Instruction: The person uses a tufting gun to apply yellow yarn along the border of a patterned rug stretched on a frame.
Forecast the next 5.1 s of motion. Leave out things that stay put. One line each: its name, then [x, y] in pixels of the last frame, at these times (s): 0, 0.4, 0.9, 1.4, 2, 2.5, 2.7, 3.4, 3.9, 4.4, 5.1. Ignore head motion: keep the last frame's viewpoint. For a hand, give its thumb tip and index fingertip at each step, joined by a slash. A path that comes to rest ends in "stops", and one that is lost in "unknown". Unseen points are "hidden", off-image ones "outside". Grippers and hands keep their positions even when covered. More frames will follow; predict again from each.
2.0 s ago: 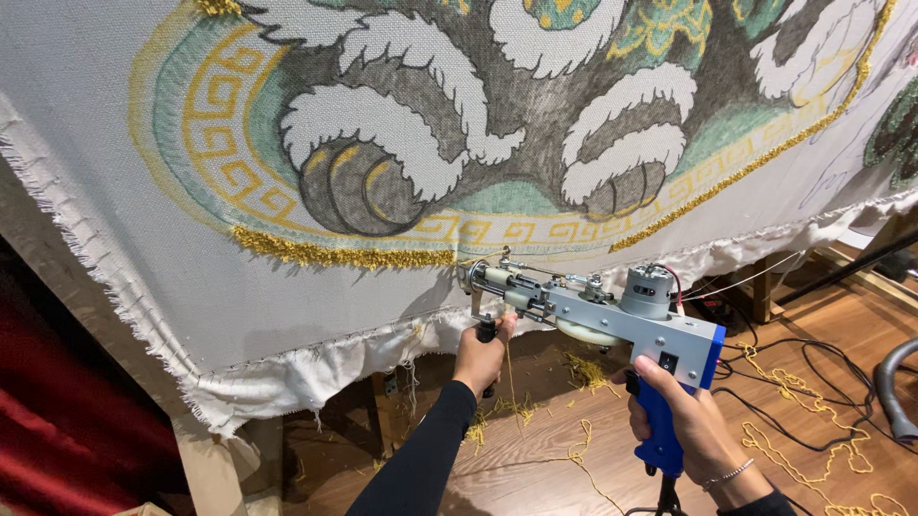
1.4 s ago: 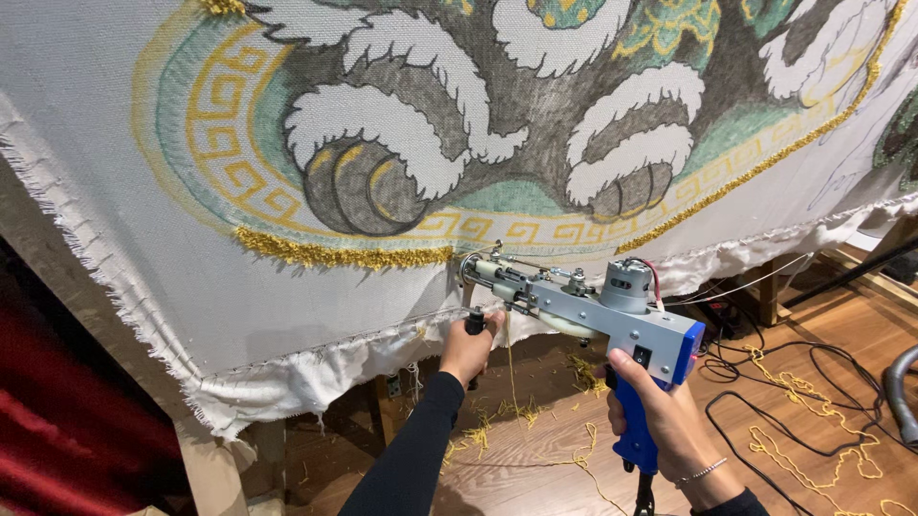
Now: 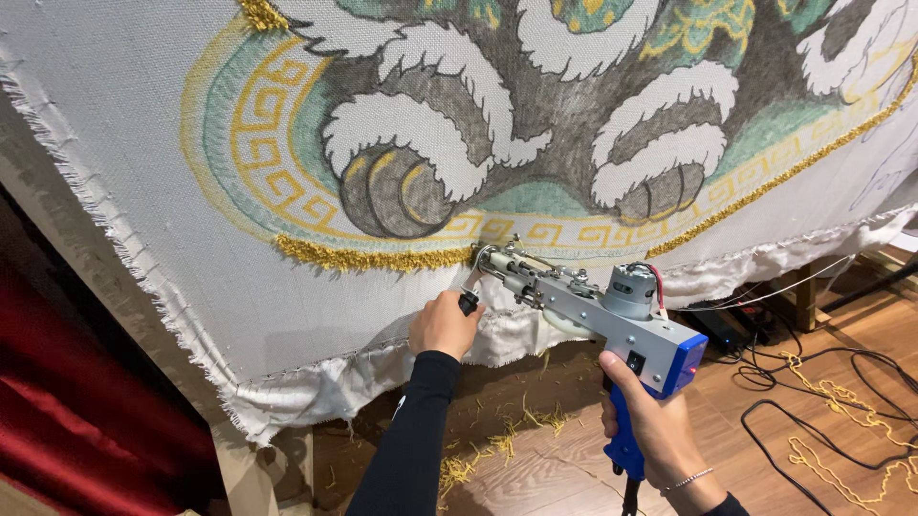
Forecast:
blue and grey tufting gun: [610, 324] [609, 326] [642, 318] [689, 324] [658, 333] [648, 331] [646, 330] [608, 324] [610, 318] [648, 319] [665, 333]
left hand: [481, 309]/[466, 311] [482, 311]/[468, 313] [533, 323]/[506, 306] [557, 323]/[563, 323] [544, 331]/[543, 324] [536, 325]/[533, 318] [534, 324]/[531, 319] [493, 320]/[481, 335] [495, 310]/[484, 323] [542, 321]/[522, 301] [551, 333]/[555, 335]
right hand: [606, 360]/[609, 377] [608, 362]/[605, 378] [664, 355]/[661, 392] [719, 365]/[680, 379] [685, 368]/[651, 392] [671, 368]/[640, 390] [665, 364]/[637, 388] [617, 363]/[617, 379] [615, 355]/[609, 378] [670, 360]/[669, 397] [694, 373]/[662, 398]

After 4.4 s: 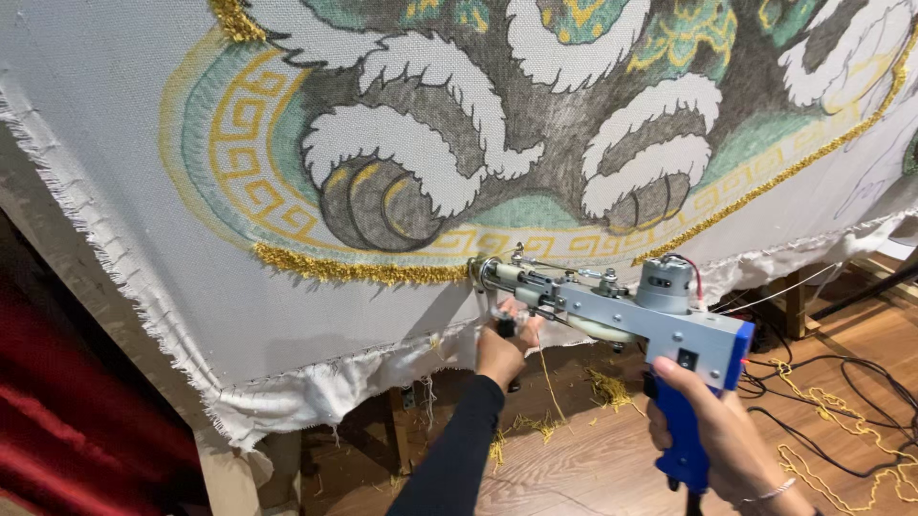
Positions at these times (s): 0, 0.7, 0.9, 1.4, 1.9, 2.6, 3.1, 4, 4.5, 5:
blue and grey tufting gun: [641, 322] [658, 336] [652, 334] [642, 332] [607, 323] [609, 320] [666, 322] [695, 301] [617, 297] [639, 302]
loose yellow yarn strand: [853, 423] [853, 423] [853, 423] [853, 423] [853, 423] [853, 423] [853, 423] [861, 470] [887, 427] [838, 432]
left hand: [537, 325]/[516, 304] [545, 337]/[550, 339] [544, 337]/[547, 340] [535, 332]/[536, 333] [506, 316]/[497, 333] [503, 310]/[496, 328] [557, 324]/[553, 316] [561, 282]/[556, 282] [512, 274]/[506, 281] [514, 300]/[521, 299]
right hand: [663, 363]/[662, 400] [686, 376]/[655, 401] [677, 372]/[650, 397] [665, 369]/[653, 396] [616, 362]/[617, 378] [614, 357]/[607, 379] [702, 370]/[679, 382] [844, 413]/[879, 437] [893, 110]/[848, 110] [717, 421]/[663, 393]

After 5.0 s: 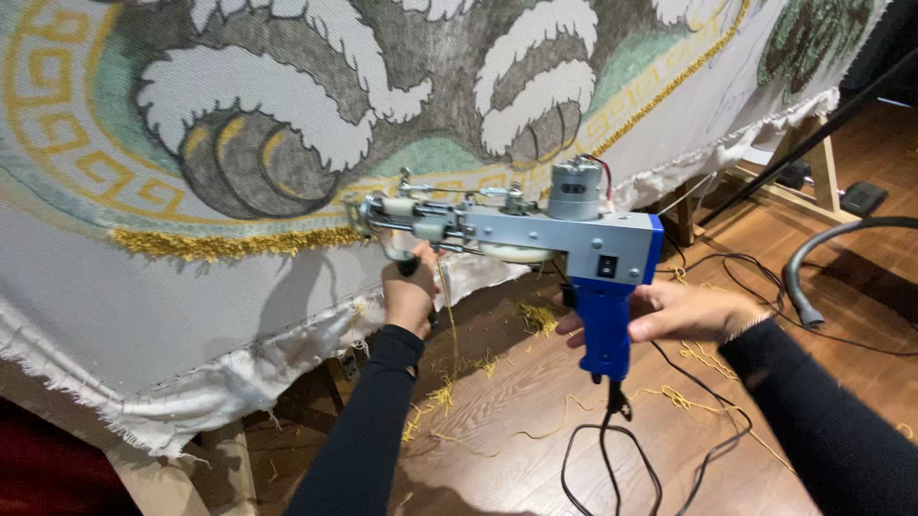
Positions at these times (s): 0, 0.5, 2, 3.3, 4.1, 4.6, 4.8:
blue and grey tufting gun: [552, 235] [592, 266] [570, 266] [527, 267] [598, 274] [612, 274] [611, 273]
left hand: [431, 253]/[439, 251] [469, 265]/[472, 271] [471, 292]/[465, 296] [417, 270]/[396, 281] [480, 272]/[479, 263] [483, 265]/[487, 266] [486, 272]/[489, 277]
right hand: [624, 335]/[578, 319] [605, 300]/[591, 322] [582, 299]/[573, 323] [526, 306]/[529, 326] [611, 317]/[583, 326] [631, 316]/[592, 329] [629, 315]/[592, 329]

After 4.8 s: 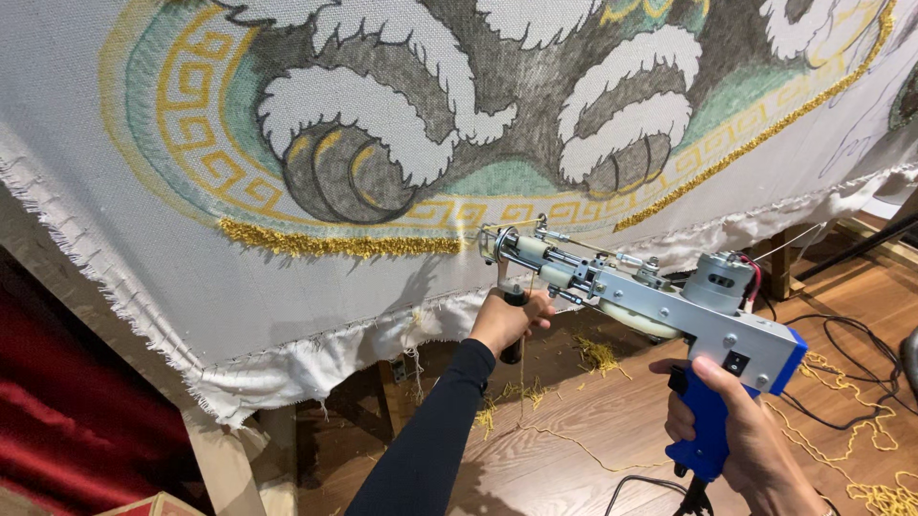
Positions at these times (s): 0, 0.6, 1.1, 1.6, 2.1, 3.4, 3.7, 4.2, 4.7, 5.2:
blue and grey tufting gun: [681, 315] [692, 320] [692, 328] [650, 324] [643, 320] [586, 302] [602, 301] [670, 311] [647, 315] [637, 309]
left hand: [545, 297]/[548, 303] [548, 316]/[550, 323] [546, 321]/[552, 316] [526, 332]/[528, 333] [522, 326]/[525, 327] [469, 291]/[455, 297] [494, 298]/[485, 306] [538, 290]/[546, 294] [529, 309]/[534, 310] [521, 305]/[525, 311]
right hand: [699, 363]/[654, 371] [715, 366]/[667, 374] [719, 379]/[669, 382] [673, 366]/[636, 380] [661, 360]/[628, 376] [585, 344]/[585, 355] [610, 347]/[610, 356] [688, 358]/[650, 360] [667, 361]/[637, 370] [654, 351]/[632, 368]

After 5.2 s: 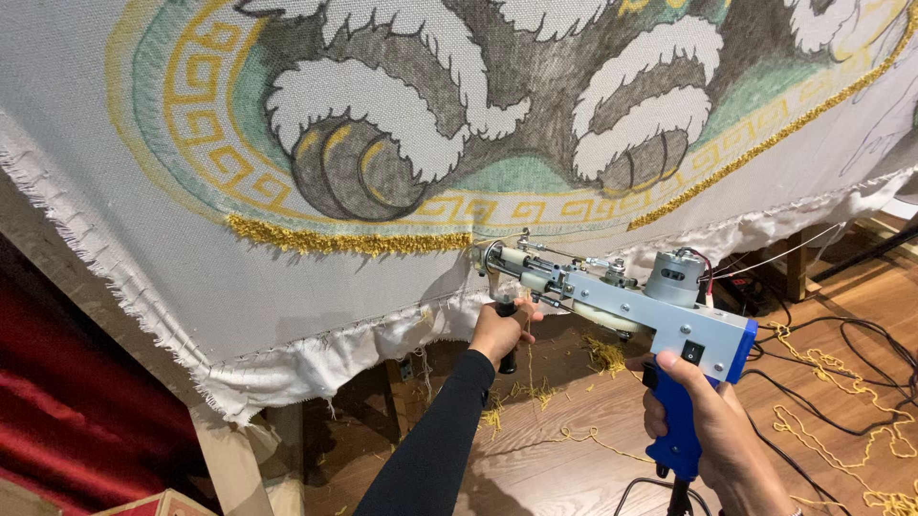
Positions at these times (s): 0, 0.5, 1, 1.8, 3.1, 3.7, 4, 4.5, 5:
blue and grey tufting gun: [648, 311] [609, 309] [590, 310] [649, 310] [659, 318] [659, 319] [659, 320] [654, 315] [615, 308]
left hand: [529, 304]/[534, 311] [512, 293]/[503, 302] [488, 294]/[477, 312] [537, 301]/[527, 286] [542, 319]/[547, 320] [540, 325]/[528, 327] [539, 330]/[531, 331] [536, 326]/[522, 330] [515, 305]/[504, 321]
right hand: [665, 355]/[642, 371] [619, 353]/[617, 358] [596, 356]/[601, 370] [671, 359]/[653, 367] [683, 365]/[648, 375] [681, 366]/[645, 375] [682, 365]/[645, 375] [674, 362]/[638, 371] [629, 353]/[624, 360]

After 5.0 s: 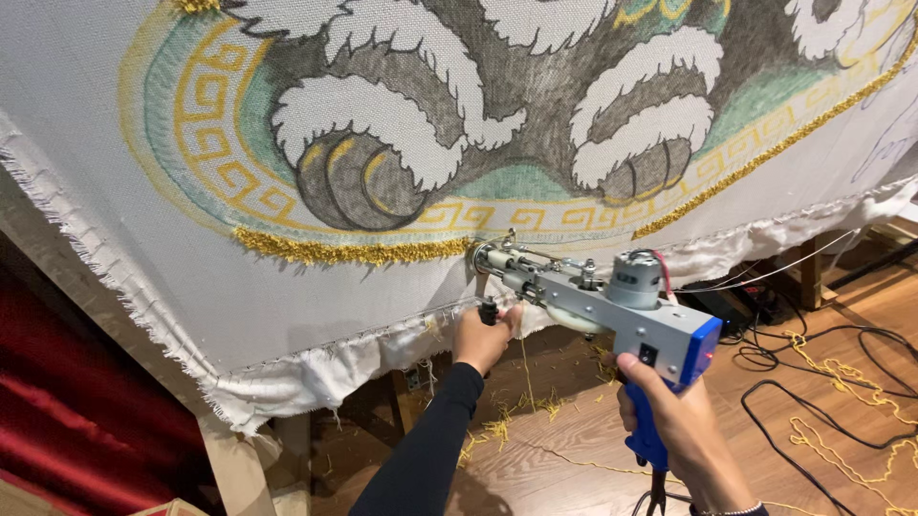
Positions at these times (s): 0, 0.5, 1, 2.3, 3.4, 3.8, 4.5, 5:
blue and grey tufting gun: [612, 314] [586, 320] [596, 318] [655, 323] [591, 315] [590, 314] [615, 314] [691, 320]
left hand: [515, 312]/[505, 328] [486, 299]/[475, 320] [494, 299]/[488, 319] [545, 320]/[552, 320] [506, 298]/[503, 310] [501, 295]/[486, 319] [513, 299]/[505, 294] [559, 302]/[563, 308]
right hand: [624, 359]/[620, 366] [589, 364]/[600, 382] [602, 362]/[607, 370] [675, 370]/[640, 376] [594, 361]/[600, 371] [591, 358]/[595, 371] [624, 361]/[621, 374] [711, 374]/[667, 374]

